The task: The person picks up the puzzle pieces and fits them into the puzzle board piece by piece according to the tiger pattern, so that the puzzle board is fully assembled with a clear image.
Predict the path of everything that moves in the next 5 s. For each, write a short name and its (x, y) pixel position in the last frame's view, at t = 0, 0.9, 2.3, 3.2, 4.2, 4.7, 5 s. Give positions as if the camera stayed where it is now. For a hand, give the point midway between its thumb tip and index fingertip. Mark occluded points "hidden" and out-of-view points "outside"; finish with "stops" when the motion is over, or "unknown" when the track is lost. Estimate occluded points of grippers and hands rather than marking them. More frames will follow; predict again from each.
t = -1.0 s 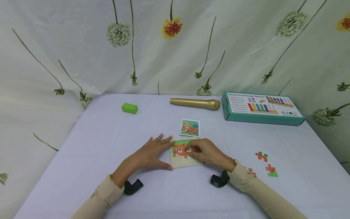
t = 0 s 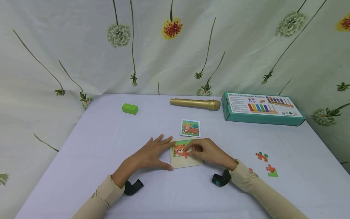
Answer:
right hand: (180, 152) (201, 146) (241, 141) (251, 146) (253, 154) stops

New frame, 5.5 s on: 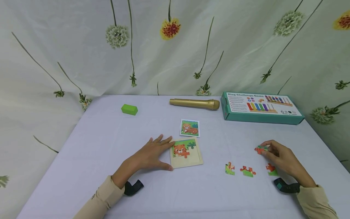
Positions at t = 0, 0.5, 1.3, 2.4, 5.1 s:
orange and teal puzzle piece: (261, 150) (258, 148) (247, 149) (234, 151) (198, 149)
right hand: (254, 148) (252, 147) (242, 148) (229, 149) (192, 147)

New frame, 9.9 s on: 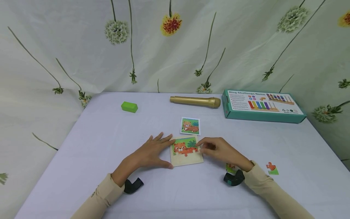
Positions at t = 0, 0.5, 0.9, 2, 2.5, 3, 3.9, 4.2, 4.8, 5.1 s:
green, orange and white corner puzzle piece: (231, 168) (231, 168) (231, 168) (231, 167) (231, 167) (229, 167) (228, 165) (228, 162) (220, 161) (216, 155)
right hand: (192, 148) (205, 150) (213, 156) (222, 165) (222, 167) (221, 169) (220, 164) (221, 160) (213, 159) (210, 153)

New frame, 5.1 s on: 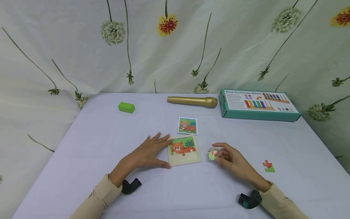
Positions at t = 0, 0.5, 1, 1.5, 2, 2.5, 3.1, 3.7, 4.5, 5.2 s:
green, orange and white corner puzzle piece: (213, 154) (209, 149) (205, 147) (201, 147) (194, 149) (188, 151) (184, 151) (181, 152) (177, 156) (176, 157)
right hand: (207, 153) (203, 149) (200, 147) (197, 147) (190, 149) (183, 150) (180, 150) (177, 151) (172, 157) (171, 158)

